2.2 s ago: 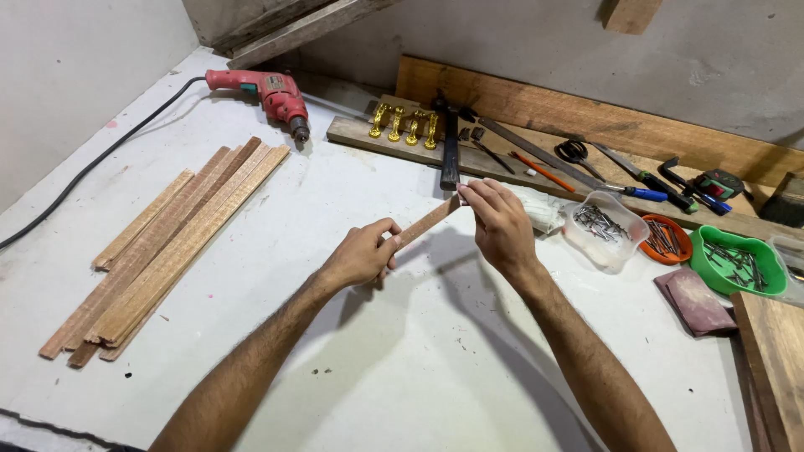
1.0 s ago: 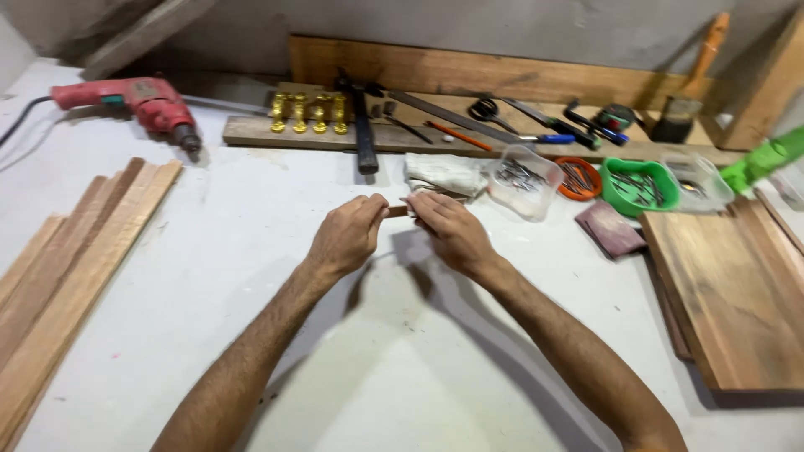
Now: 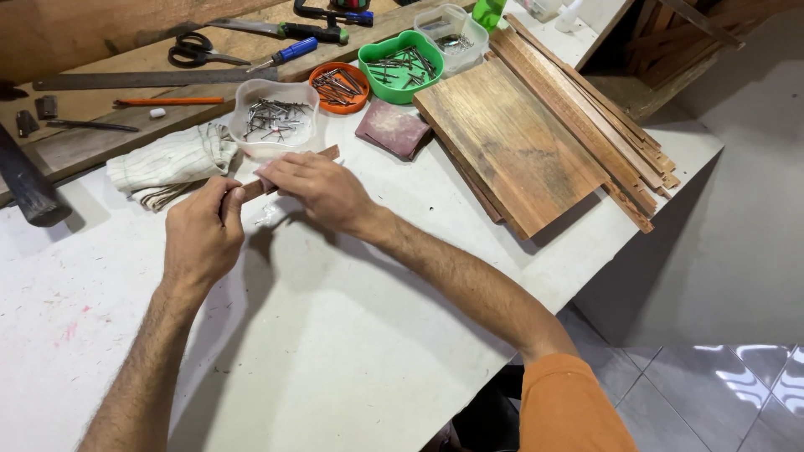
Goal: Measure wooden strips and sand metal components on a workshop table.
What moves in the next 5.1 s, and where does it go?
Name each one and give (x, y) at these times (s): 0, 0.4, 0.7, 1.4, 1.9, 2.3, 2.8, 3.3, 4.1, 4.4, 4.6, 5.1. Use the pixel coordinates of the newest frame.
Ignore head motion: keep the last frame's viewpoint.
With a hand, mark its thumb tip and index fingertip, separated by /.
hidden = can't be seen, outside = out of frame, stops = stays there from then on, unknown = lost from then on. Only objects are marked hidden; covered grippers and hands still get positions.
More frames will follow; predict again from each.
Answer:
short wooden strip: (271, 181) (239, 193) (220, 216) (52, 263) outside outside outside outside stops
folded maroon sandpaper: (268, 180) (295, 167) (238, 209) (251, 198) (258, 192) (258, 192) (258, 192) (258, 192) (302, 179) (380, 128) (394, 115) (400, 110)
white checked cloth: (172, 163) (172, 163) (172, 163) (172, 163) (172, 163) (172, 163) (172, 163) (172, 163) (222, 149) (229, 144) (264, 137) (360, 209)
left hand: (241, 190)/(238, 194) (199, 204)/(198, 203) (195, 221)/(193, 220) (41, 316)/(28, 307) outside outside outside (29, 362)/(4, 352) (223, 182)/(189, 138) (196, 150)/(194, 135) (219, 144)/(215, 121) (345, 199)/(355, 177)
right hand: (278, 191)/(259, 169) (302, 170)/(284, 156) (249, 220)/(228, 201) (143, 241)/(102, 210) outside outside outside (125, 276)/(136, 261) (307, 174)/(315, 168) (389, 128)/(394, 117) (401, 113)/(402, 105) (356, 215)/(348, 179)

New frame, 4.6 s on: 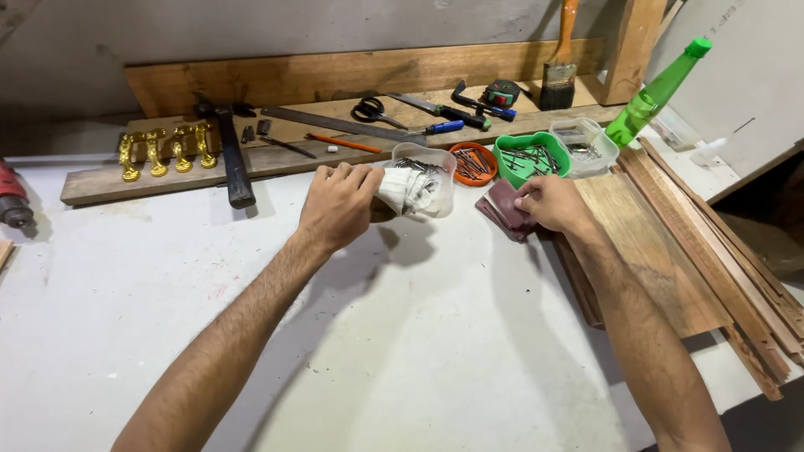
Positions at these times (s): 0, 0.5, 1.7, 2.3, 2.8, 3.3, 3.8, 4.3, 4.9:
white checked cloth: (402, 192) (454, 275) (102, 240) (177, 249) (361, 323) (150, 305) (35, 251) (212, 204) (349, 210)
left hand: (368, 187)/(373, 171) (443, 261)/(459, 246) (87, 252)/(96, 231) (165, 264)/(150, 243) (364, 348)/(353, 327) (154, 321)/(141, 305) (26, 264)/(16, 244) (210, 237)/(186, 210) (245, 197)/(248, 172)
right hand: (517, 204)/(519, 197) (449, 279)/(452, 245) (83, 251)/(105, 236) (206, 248)/(189, 231) (379, 329)/(358, 324) (176, 305)/(144, 298) (71, 244)/(28, 235) (261, 210)/(239, 185) (349, 222)/(364, 200)

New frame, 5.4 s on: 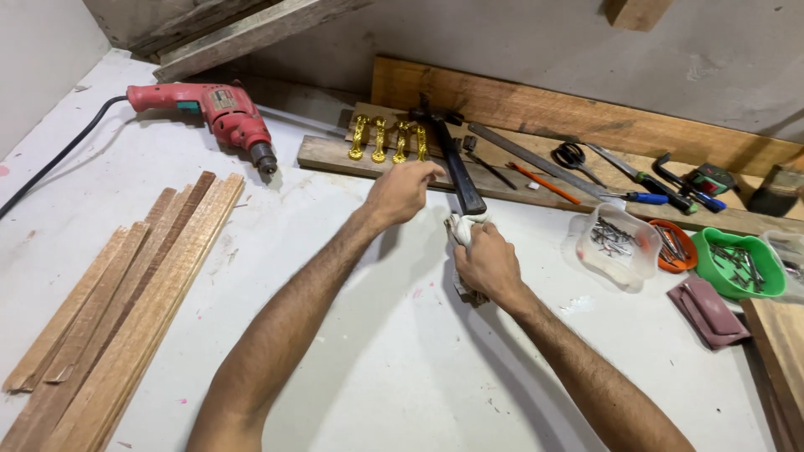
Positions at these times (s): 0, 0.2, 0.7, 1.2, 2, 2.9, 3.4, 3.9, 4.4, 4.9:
white checked cloth: (466, 245) (451, 244) (423, 238) (330, 188) (227, 182) (44, 243) (37, 257) stops
long light wooden strip: (157, 316) (157, 316) (157, 316) (157, 316) (157, 316) (157, 316) (157, 316) (187, 280) (330, 283) (460, 283)
left hand: (426, 177)/(442, 174) (396, 182)/(407, 179) (400, 199)/(430, 190) (278, 174)/(302, 166) (242, 228)/(207, 179) (16, 262)/(5, 246) (124, 291)/(111, 278) (172, 314)/(154, 297) (317, 313)/(315, 288) (458, 298)/(460, 274)
right hand: (464, 250)/(476, 236) (443, 251)/(458, 248) (411, 251)/(429, 239) (316, 193)/(325, 193) (238, 178)/(246, 190) (51, 234)/(34, 213) (161, 250)/(140, 255) (194, 270)/(177, 263) (369, 303)/(362, 281) (512, 305)/(508, 284)

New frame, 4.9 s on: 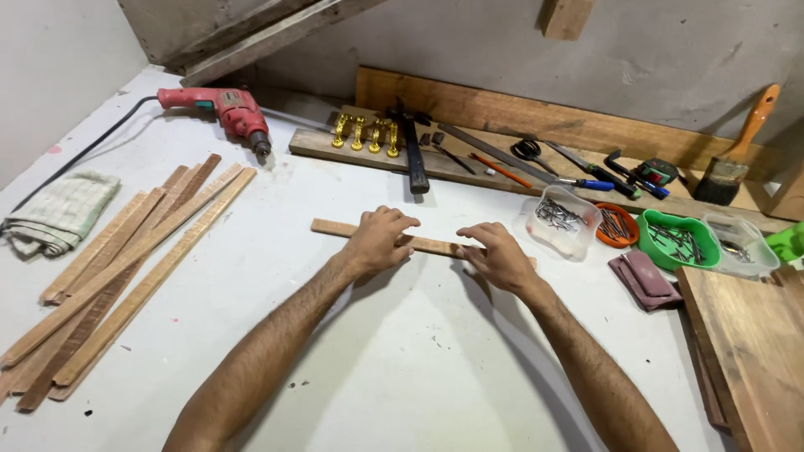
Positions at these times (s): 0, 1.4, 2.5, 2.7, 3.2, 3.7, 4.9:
black and green tape measure: (656, 173) (656, 173) (656, 173) (656, 173) (662, 176) (692, 164) (452, 241)
left hand: (412, 250)/(415, 230) (430, 245)/(430, 241) (631, 212)/(633, 211) (650, 188)/(647, 185) (652, 174)/(653, 168) (659, 171)/(664, 159) (475, 259)/(473, 235)
right hand: (459, 255)/(456, 238) (478, 261)/(473, 251) (670, 218)/(671, 204) (687, 185)/(686, 167) (673, 175)/(664, 151) (691, 171)/(703, 140) (542, 235)/(538, 243)

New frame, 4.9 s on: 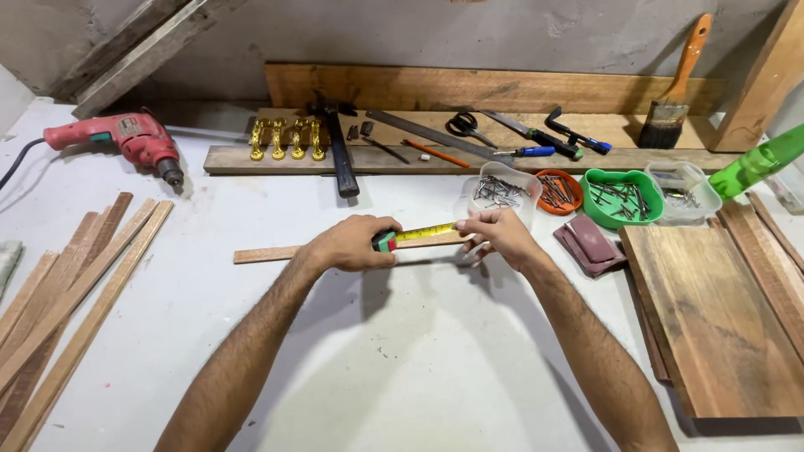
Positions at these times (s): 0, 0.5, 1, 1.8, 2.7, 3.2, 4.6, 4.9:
black and green tape measure: (381, 240) (375, 244) (375, 244) (378, 248) (347, 283) (344, 280) (332, 266) (332, 266)
left hand: (397, 260)/(395, 233) (397, 252)/(384, 245) (399, 250)/(387, 247) (402, 252)/(391, 249) (368, 255)/(356, 249) (366, 250)/(370, 246) (383, 226)/(381, 221) (391, 191)/(386, 188)
right hand: (461, 224)/(461, 231) (467, 236)/(474, 246) (461, 242)/(460, 235) (468, 246)/(466, 244) (462, 246)/(463, 237) (456, 248)/(455, 235) (433, 211)/(433, 199) (427, 168)/(419, 161)

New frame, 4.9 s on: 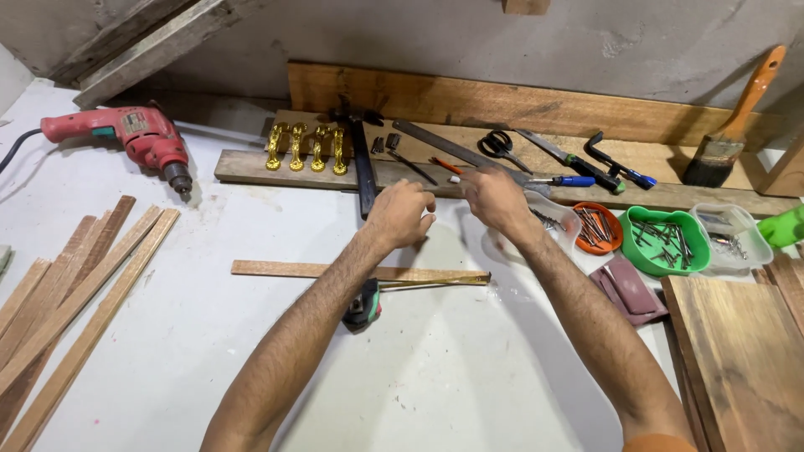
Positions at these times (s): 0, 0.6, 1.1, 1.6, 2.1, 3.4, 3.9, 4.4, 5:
orange pencil: (455, 169) (473, 156) (455, 213) (465, 269) (509, 230) (517, 235) (565, 269) (637, 249) (653, 239)
knife with black and green handle: (570, 161) (570, 161) (570, 161) (570, 161) (570, 161) (617, 162) (632, 243) (678, 241) (689, 231)
left hand: (431, 218)/(425, 213) (449, 171)/(441, 153) (455, 227)/(458, 211) (494, 242)/(494, 236) (537, 227)/(542, 218) (565, 207)/(568, 206) (613, 241)/(621, 241) (680, 249)/(677, 251) (692, 238)/(681, 239)
right hand: (471, 194)/(461, 184) (481, 161)/(475, 155) (463, 216)/(456, 205) (487, 281)/(482, 268) (595, 249)/(590, 237) (627, 185)/(632, 161) (641, 257)/(630, 235) (693, 260)/(691, 229) (699, 248)/(693, 228)

